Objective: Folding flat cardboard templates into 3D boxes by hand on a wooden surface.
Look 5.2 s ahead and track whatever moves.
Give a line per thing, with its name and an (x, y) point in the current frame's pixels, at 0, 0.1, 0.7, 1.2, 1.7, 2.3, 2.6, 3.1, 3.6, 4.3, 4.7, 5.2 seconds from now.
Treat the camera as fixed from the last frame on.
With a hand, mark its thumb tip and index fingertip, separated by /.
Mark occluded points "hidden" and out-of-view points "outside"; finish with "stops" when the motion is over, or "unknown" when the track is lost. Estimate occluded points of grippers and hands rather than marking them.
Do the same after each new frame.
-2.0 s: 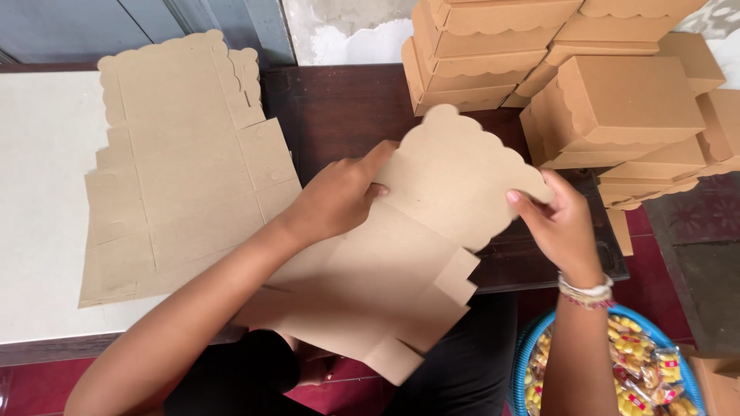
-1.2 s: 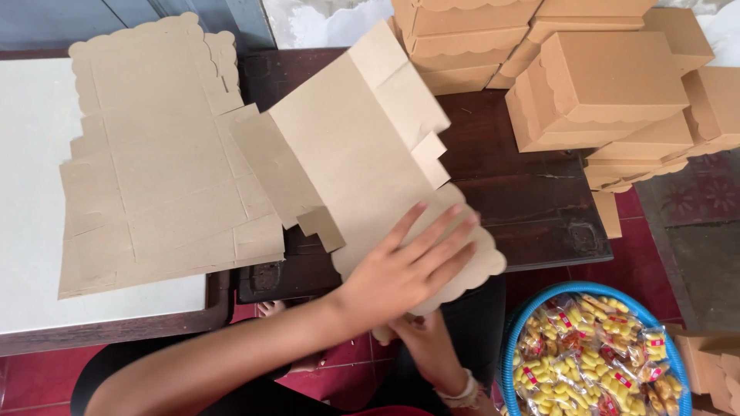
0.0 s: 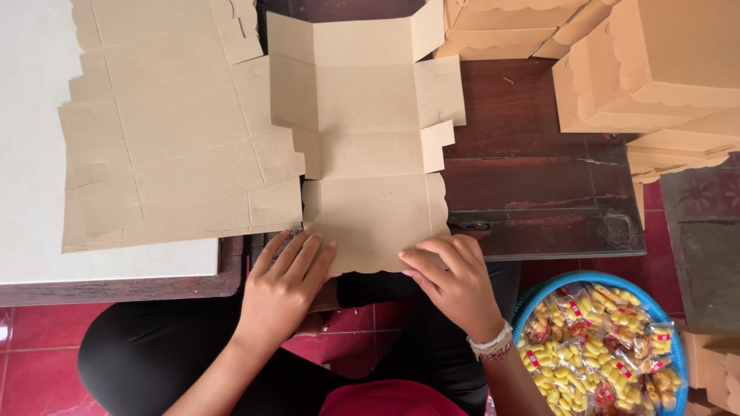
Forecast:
left hand: (331, 261)/(331, 247) (326, 256)/(332, 247) (344, 254)/(342, 251) (340, 232)/(332, 235) (340, 228)/(329, 229) (380, 263)/(377, 238) (374, 266)/(378, 242) (363, 263)/(366, 236) (342, 261)/(337, 241) (320, 264)/(315, 246) stops
right hand: (406, 263)/(404, 257) (404, 256)/(401, 251) (404, 250)/(399, 243) (402, 229)/(408, 229) (403, 225)/(415, 224) (393, 247)/(384, 233) (382, 261)/(380, 240) (390, 263)/(384, 239) (420, 258)/(408, 242) (424, 246)/(431, 240) (388, 241)/(419, 243) (354, 242)/(379, 237)

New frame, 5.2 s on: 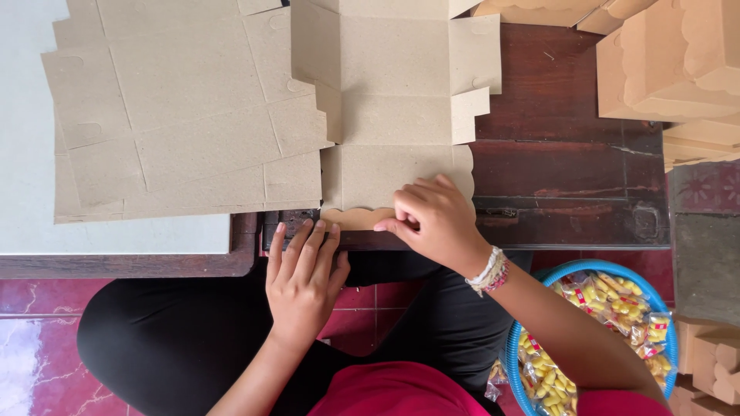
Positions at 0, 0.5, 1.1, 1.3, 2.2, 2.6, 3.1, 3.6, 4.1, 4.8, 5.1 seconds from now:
die-cut cardboard box template with scalloped lid: (395, 109) (395, 108) (397, 110) (396, 109) (398, 111) (401, 107) (402, 108) (403, 110) (417, 131) (456, 191) (474, 193)
left hand: (342, 247)/(338, 230) (338, 248)/(334, 230) (338, 246)/(335, 228) (339, 248)/(335, 229) (352, 254)/(339, 228) (391, 258)/(373, 221) (347, 250)/(336, 231) (351, 229)/(341, 231) (323, 240)/(329, 244) (318, 263)/(304, 235) (360, 276)/(314, 215)
right hand: (375, 225)/(403, 221) (339, 223)/(366, 223) (355, 231)/(393, 217) (382, 229)/(417, 216) (455, 220)/(486, 208) (456, 218)/(477, 197) (455, 219)/(477, 196) (466, 231)/(472, 230) (476, 259)/(482, 263) (506, 282)/(513, 286) (468, 283)/(459, 289)

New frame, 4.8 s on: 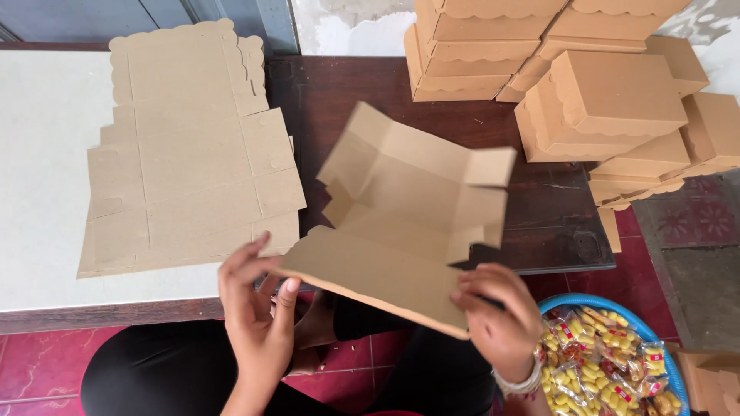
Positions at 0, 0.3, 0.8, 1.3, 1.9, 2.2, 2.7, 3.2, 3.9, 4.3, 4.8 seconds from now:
die-cut cardboard box template with scalloped lid: (395, 220) (411, 220) (421, 209) (420, 207) (411, 208) (418, 216) (402, 214) (402, 211) (398, 206) (402, 216) (405, 232)
left hand: (290, 281)/(279, 261) (324, 292)/(288, 246) (373, 315)/(367, 300) (371, 311)/(364, 296) (349, 312)/(339, 313) (358, 312)/(350, 304) (363, 310)/(363, 301) (365, 306)/(370, 305) (362, 309)/(365, 302) (346, 316)/(344, 306) (315, 313)/(315, 308)
right hand: (451, 293)/(455, 295) (419, 297)/(409, 300) (413, 282)/(398, 280) (417, 273)/(397, 272) (406, 278)/(398, 279) (401, 283)/(397, 279) (405, 281)/(387, 284) (407, 279)/(384, 283) (393, 282)/(379, 287) (389, 288)/(370, 290) (417, 302)/(412, 272)

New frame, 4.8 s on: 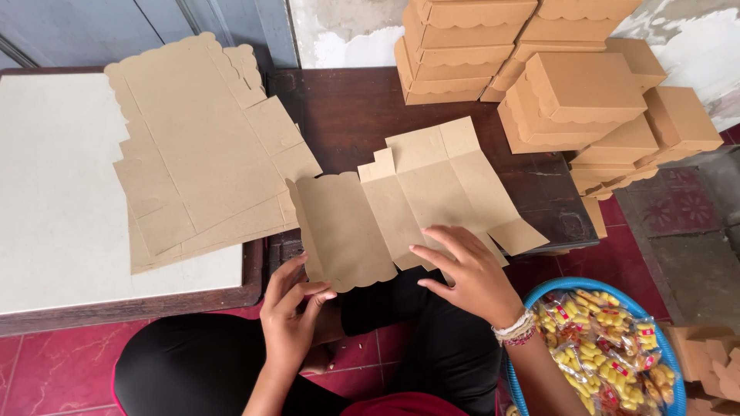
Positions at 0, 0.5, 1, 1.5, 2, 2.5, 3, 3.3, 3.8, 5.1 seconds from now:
die-cut cardboard box template with scalloped lid: (405, 214) (427, 216) (427, 210) (424, 211) (421, 208) (420, 202) stops
left hand: (328, 290)/(328, 285) (345, 288)/(344, 281) (344, 278)/(338, 270) (339, 273)/(358, 260) (355, 267)/(352, 255) (353, 249)/(351, 244) (345, 254)/(345, 246) (335, 248)/(341, 242) (332, 251)/(334, 247) (349, 245)/(334, 246)
right hand: (419, 277)/(412, 249) (453, 269)/(437, 261) (412, 274)/(409, 259) (387, 269)/(389, 256) (387, 259)/(386, 258) (389, 242)/(390, 249) (389, 241)/(393, 250) (391, 241)/(389, 249) (369, 248)/(366, 249) (392, 252)/(399, 246)

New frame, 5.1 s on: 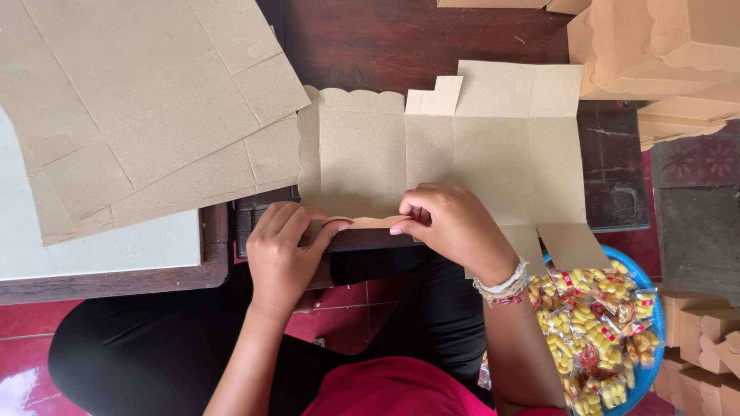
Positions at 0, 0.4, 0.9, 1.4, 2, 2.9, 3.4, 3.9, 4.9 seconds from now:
left hand: (343, 219)/(323, 221) (344, 217)/(324, 221) (345, 217)/(322, 219) (343, 216)/(317, 222) (343, 216)/(318, 221) (344, 218)/(323, 199) (338, 215)/(322, 203) (318, 207)/(320, 203) (325, 208)/(314, 201)
right hand: (398, 230)/(409, 224) (394, 229)/(405, 217) (396, 228)/(405, 207) (394, 225)/(401, 217) (387, 226)/(408, 220) (390, 228)/(408, 218) (383, 225)/(404, 205) (364, 222)/(392, 201) (330, 229)/(359, 199)

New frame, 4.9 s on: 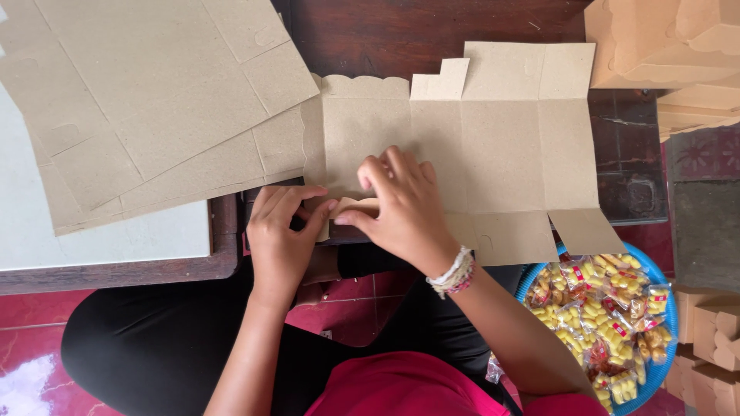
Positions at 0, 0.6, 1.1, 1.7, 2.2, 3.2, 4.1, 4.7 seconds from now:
left hand: (334, 201)/(323, 193) (348, 208)/(335, 196) (351, 207)/(337, 189) (347, 208)/(340, 195) (347, 208)/(341, 196) (347, 209)/(343, 197) (322, 199)/(337, 191) (344, 202)/(327, 186)
right hand: (339, 222)/(369, 191) (360, 219)/(374, 191) (361, 218)/(385, 179) (379, 212)/(400, 177) (405, 208)/(429, 173) (377, 212)/(400, 178) (344, 219)/(360, 187) (323, 221)/(345, 183)

